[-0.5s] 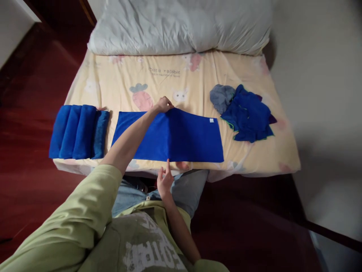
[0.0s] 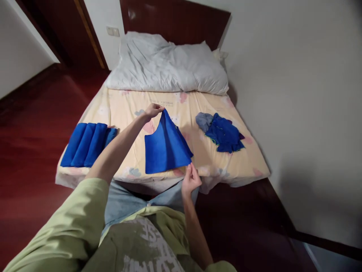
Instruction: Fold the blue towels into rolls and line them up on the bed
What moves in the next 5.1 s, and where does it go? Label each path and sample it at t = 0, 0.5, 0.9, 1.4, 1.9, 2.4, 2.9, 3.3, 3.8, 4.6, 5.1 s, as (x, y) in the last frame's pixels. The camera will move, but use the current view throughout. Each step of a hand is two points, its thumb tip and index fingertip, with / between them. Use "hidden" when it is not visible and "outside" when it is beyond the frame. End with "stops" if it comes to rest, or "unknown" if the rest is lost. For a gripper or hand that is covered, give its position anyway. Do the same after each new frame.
blue towel with white tag: (167, 147) (170, 109) (167, 107) (168, 116) (160, 144) (156, 104) (155, 150) (156, 153) stops
left hand: (166, 108)/(163, 111) (128, 53)/(126, 58) (111, 49)/(112, 60) (118, 71)/(121, 76) (117, 108)/(117, 106) (121, 81)/(118, 80) (134, 168)/(133, 164) (132, 170)/(131, 171) (131, 174)/(130, 175) (130, 167)/(129, 172) (145, 136)/(144, 133)
right hand: (190, 165)/(189, 162) (230, 102)/(228, 99) (233, 79)/(231, 76) (239, 93)/(235, 91) (213, 120)/(216, 119) (199, 94)/(203, 95) (175, 168)/(178, 169) (176, 173)/(177, 175) (176, 174)/(177, 177) (178, 172)/(178, 172) (175, 140)/(176, 138)

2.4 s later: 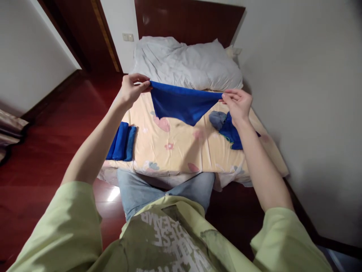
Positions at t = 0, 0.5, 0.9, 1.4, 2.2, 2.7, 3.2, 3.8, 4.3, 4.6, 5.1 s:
blue towel with white tag: (182, 103) (173, 146) (174, 148) (174, 150) (174, 152) (174, 150) (175, 149) (174, 149) (174, 141) (175, 138) (175, 138)
left hand: (150, 84)/(147, 83) (154, 161)/(153, 158) (152, 164)/(151, 165) (151, 167)/(150, 168) (151, 161)/(149, 165) (162, 133)/(160, 131) (162, 132)/(160, 132) (160, 129)/(158, 130) (159, 125)/(159, 123) (171, 133)/(170, 128) (170, 135)/(168, 129)
right hand: (220, 93)/(223, 94) (191, 163)/(194, 164) (192, 168)/(193, 170) (192, 169)/(193, 172) (194, 167)/(194, 167) (190, 138)/(190, 136) (189, 136)/(189, 137) (190, 134)/(190, 133) (190, 127)/(188, 126) (181, 133)/(178, 131) (180, 136)/(178, 137)

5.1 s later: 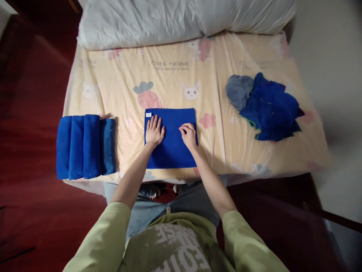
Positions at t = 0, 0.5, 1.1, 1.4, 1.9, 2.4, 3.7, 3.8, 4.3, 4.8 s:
blue towel with white tag: (171, 139) (171, 139) (171, 139) (171, 139) (171, 139) (171, 139) (171, 147) (172, 147) (171, 155) (171, 150)
left hand: (165, 127)/(162, 117) (166, 128)/(163, 117) (164, 121)/(158, 111) (165, 122)/(160, 111) (168, 151)/(167, 139) (159, 162)/(156, 149) (145, 169)/(149, 166) (145, 169)/(149, 167) (145, 176)/(147, 172) (145, 169)/(145, 167)
right hand: (180, 128)/(176, 129) (219, 125)/(220, 119) (182, 118)/(188, 109) (181, 118)/(185, 108) (180, 146)/(182, 135) (185, 158)/(188, 146) (202, 167)/(196, 162) (201, 168)/(196, 163) (203, 175)/(197, 170) (202, 167)/(199, 164)

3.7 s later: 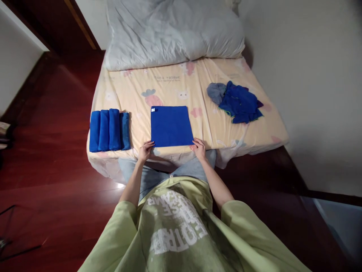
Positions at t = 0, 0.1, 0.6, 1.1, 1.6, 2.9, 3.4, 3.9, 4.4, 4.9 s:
left hand: (152, 146)/(155, 145) (152, 146)/(155, 146) (152, 151)/(153, 150) (153, 146)/(152, 146) (150, 142)/(150, 143) (148, 140)/(148, 141) (149, 142)/(149, 142) (150, 142)/(149, 142) (149, 142)/(150, 142) (153, 148)/(155, 142)

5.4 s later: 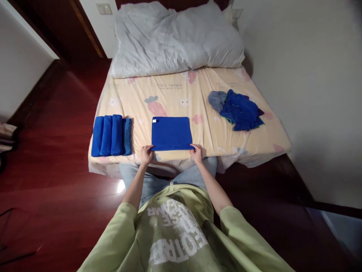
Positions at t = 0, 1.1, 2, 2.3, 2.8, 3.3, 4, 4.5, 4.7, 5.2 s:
left hand: (151, 151)/(155, 146) (151, 146)/(151, 148) (151, 148)/(150, 149) (151, 148)/(151, 148) (152, 149)/(155, 149) (154, 153)/(155, 148) (152, 151)/(153, 148) (151, 147)/(151, 146) (151, 147)/(151, 147) (150, 146)/(147, 147)
right hand: (193, 150)/(189, 145) (191, 143)/(191, 146) (191, 145)/(193, 144) (191, 146)/(193, 144) (192, 146)/(188, 146) (191, 150)/(189, 145) (194, 151)/(190, 148) (192, 147)/(192, 146) stops

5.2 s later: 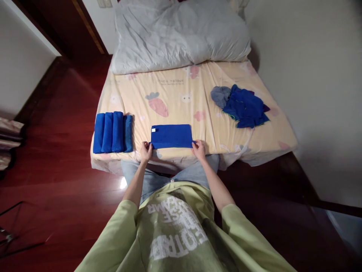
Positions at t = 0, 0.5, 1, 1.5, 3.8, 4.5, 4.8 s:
left hand: (151, 143)/(148, 144) (150, 143)/(148, 144) (151, 145)/(150, 145) (152, 147)/(155, 144) (151, 143)/(149, 143) (152, 145)/(155, 143) (153, 147)/(154, 141)

